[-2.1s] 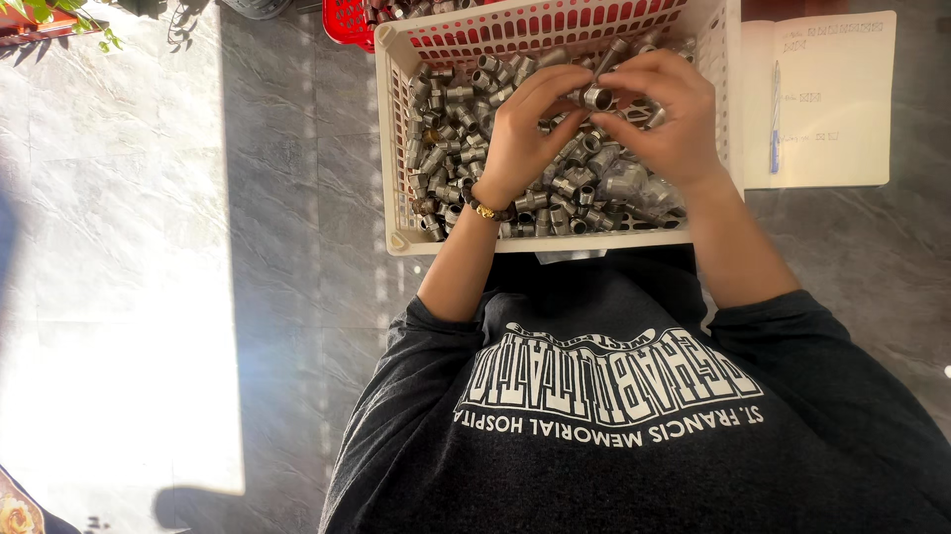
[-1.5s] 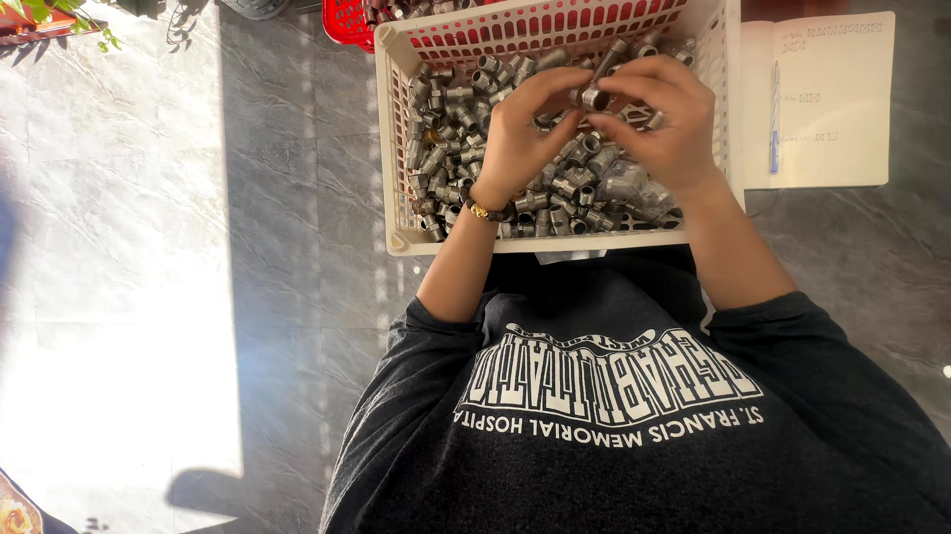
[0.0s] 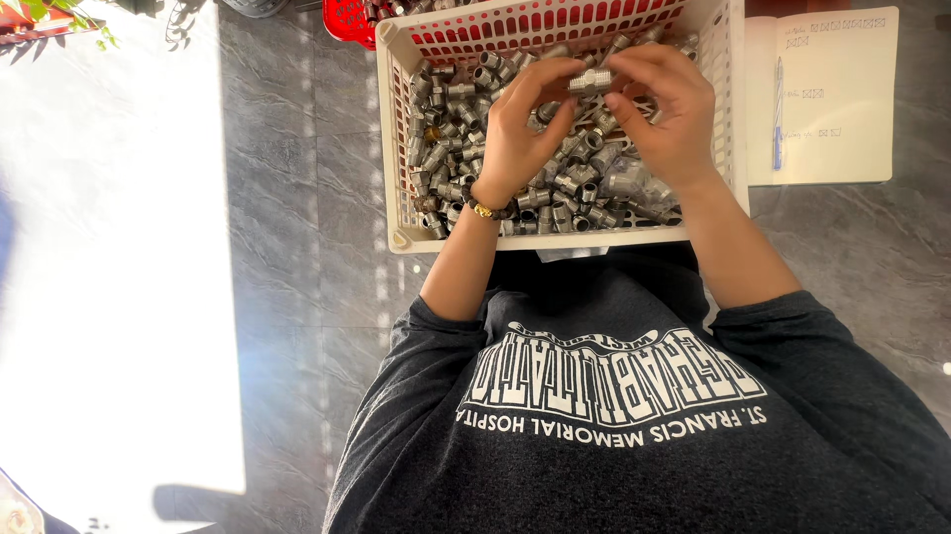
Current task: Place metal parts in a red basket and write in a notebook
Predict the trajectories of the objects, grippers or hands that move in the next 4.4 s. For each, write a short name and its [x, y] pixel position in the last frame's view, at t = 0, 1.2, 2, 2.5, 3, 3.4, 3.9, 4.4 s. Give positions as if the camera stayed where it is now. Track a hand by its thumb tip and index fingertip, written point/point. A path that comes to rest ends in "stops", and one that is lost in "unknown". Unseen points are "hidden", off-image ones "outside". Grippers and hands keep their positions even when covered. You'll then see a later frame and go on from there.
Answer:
blue ballpoint pen: [777, 114] [777, 114] [777, 114] [777, 114] [777, 114] [861, 114] outside [885, 116]
right hand: [607, 93]/[608, 62] [613, 100]/[613, 70] [660, 169]/[656, 163] [766, 112]/[779, 94] [756, 113]/[788, 86] [774, 108]/[775, 76] outside/[950, 44] [867, 79]/[870, 82]

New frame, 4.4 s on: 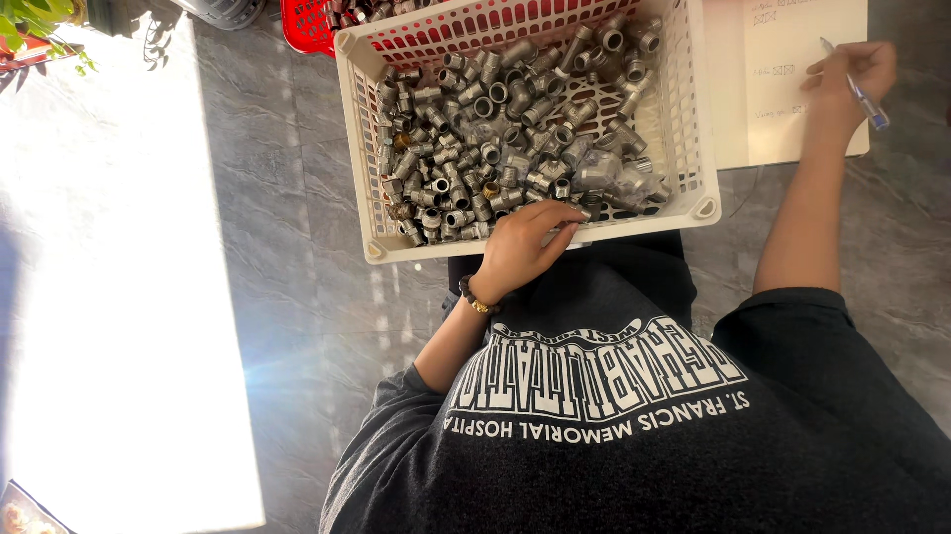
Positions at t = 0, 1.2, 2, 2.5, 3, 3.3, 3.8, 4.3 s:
blue ballpoint pen: [856, 88] [852, 35] [746, 72] [742, 74] [736, 77] stops
left hand: [573, 227]/[580, 218] [573, 221]/[580, 215] [558, 220]/[566, 210] [447, 191]/[465, 182] [474, 210]/[464, 192] [438, 197]/[442, 200] [543, 178]/[552, 154] [551, 172]/[556, 143]
right hand: [845, 47]/[848, 49] [808, 3]/[821, 15] [769, 51]/[730, 30] [760, 51]/[733, 38] [676, 95]/[650, 93] [647, 118]/[630, 114] [557, 178]/[561, 139] [556, 177]/[566, 145]

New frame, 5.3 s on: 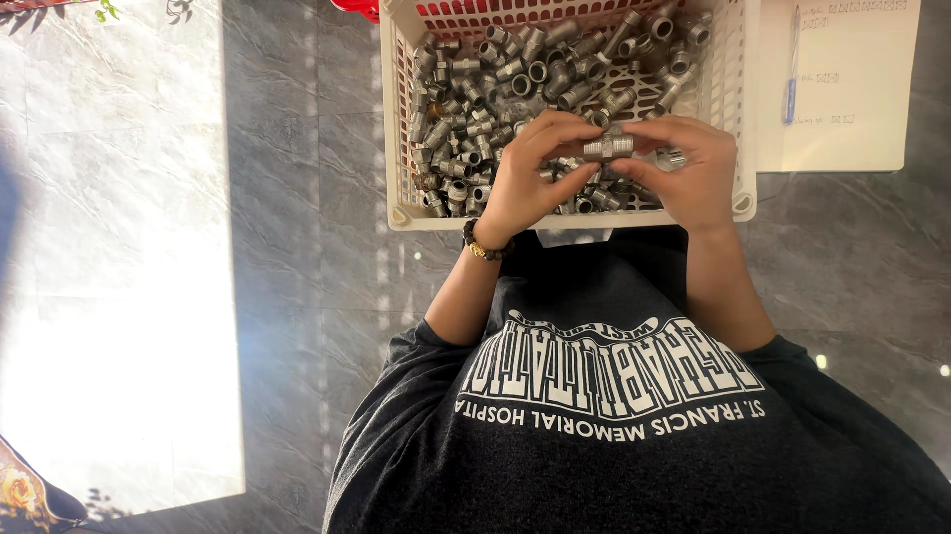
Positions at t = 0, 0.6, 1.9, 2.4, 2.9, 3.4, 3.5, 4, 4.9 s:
blue ballpoint pen: [792, 67] [792, 67] [792, 67] [792, 67] [792, 67] [798, 61] [801, 53] outside [886, 47]
silver metal pipe fitting: [609, 145] [615, 166] [608, 140] hidden hidden hidden hidden hidden hidden
left hand: [597, 162]/[600, 126] [611, 171]/[633, 149] [585, 144]/[585, 118] unknown
right hand: [610, 162]/[627, 126] [589, 172]/[595, 153] [620, 143]/[623, 125] [773, 132]/[763, 133] [840, 107]/[836, 99] [782, 72]/[800, 71] [797, 61]/[807, 63] outside [870, 16]/[873, 38]

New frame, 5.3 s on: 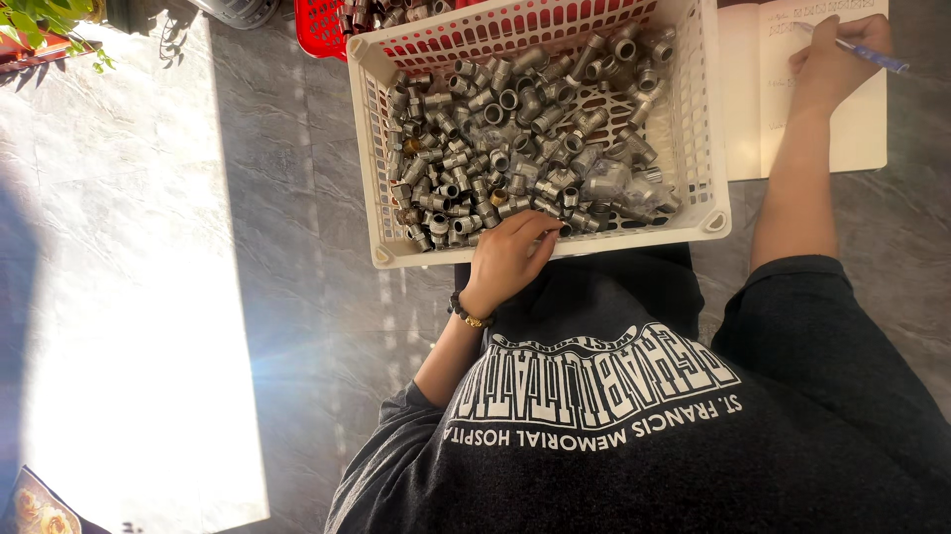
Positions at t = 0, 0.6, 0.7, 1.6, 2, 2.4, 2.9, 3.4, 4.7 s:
blue ballpoint pen: [851, 47] [815, 59] [792, 69] [762, 82] [769, 85] stops
silver metal pipe fitting: hidden hidden hidden hidden hidden hidden [465, 157] [558, 108] [594, 70]
left hand: [552, 233]/[557, 226] [544, 237]/[552, 228] [536, 233]/[544, 223] [437, 169]/[447, 177] [449, 178]/[450, 175] [458, 181]/[460, 166] [462, 170]/[466, 149] [543, 128]/[550, 87] [587, 87]/[589, 47]
right hand: [833, 20]/[844, 38] [805, 18]/[810, 27] [793, 35]/[795, 28] [764, 80]/[760, 42] [769, 89]/[766, 57] [775, 83]/[771, 59] [798, 63]/[800, 35] [674, 84]/[676, 43] [586, 83]/[599, 46]

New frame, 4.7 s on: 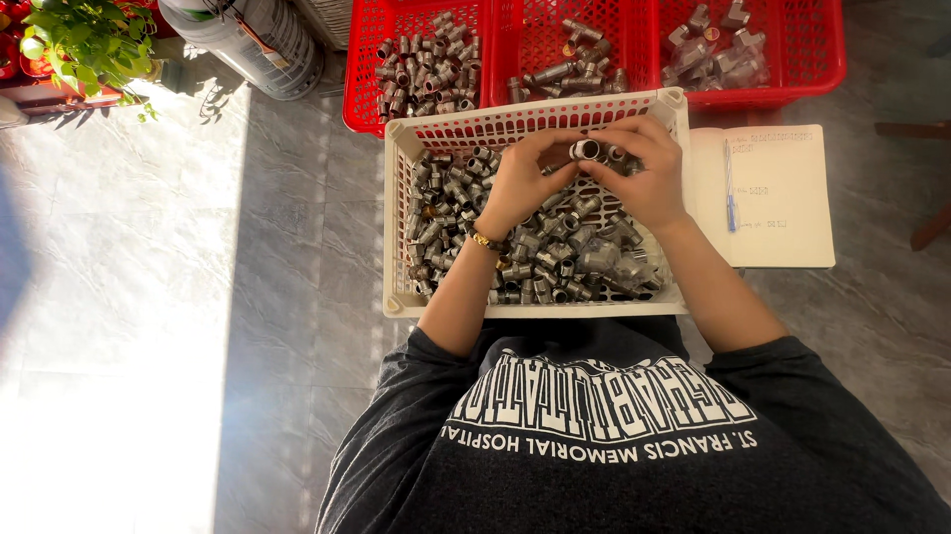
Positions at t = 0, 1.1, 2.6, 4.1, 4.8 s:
blue ballpoint pen: [730, 187] [730, 187] [730, 187] [807, 135] [804, 157]
silver metal pipe fitting: [585, 150] [581, 146] [453, 45] hidden hidden
left hand: [579, 162]/[582, 133] [569, 159]/[574, 132] [452, 33]/[447, 33] [565, 278]/[572, 273] [563, 272]/[570, 269]
right hand: [578, 159]/[590, 132] [589, 159]/[594, 132] [571, 175]/[568, 171] [825, 140]/[842, 102] [781, 135]/[789, 148]

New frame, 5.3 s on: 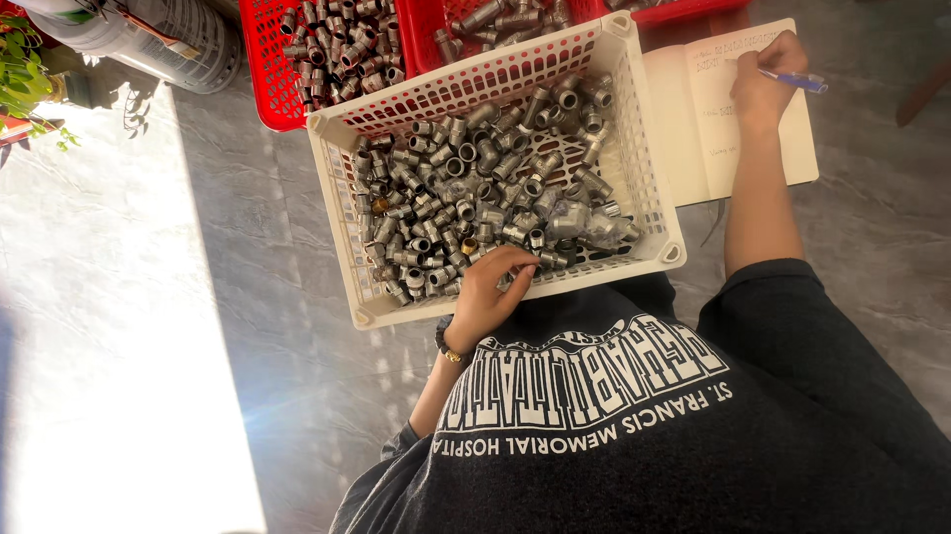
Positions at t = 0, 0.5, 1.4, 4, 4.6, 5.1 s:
blue ballpoint pen: [777, 76] [719, 115] [686, 135] stops
silver metal pipe fitting: hidden hidden hidden [480, 228] [498, 150] [500, 151]
left hand: [530, 268]/[538, 261] [540, 281]/[546, 271] [548, 293]/[552, 289] [478, 239]/[474, 225] [495, 166]/[488, 141] [494, 165]/[491, 138]
right hand: [754, 59]/[765, 65] [710, 79]/[705, 72] outside unknown

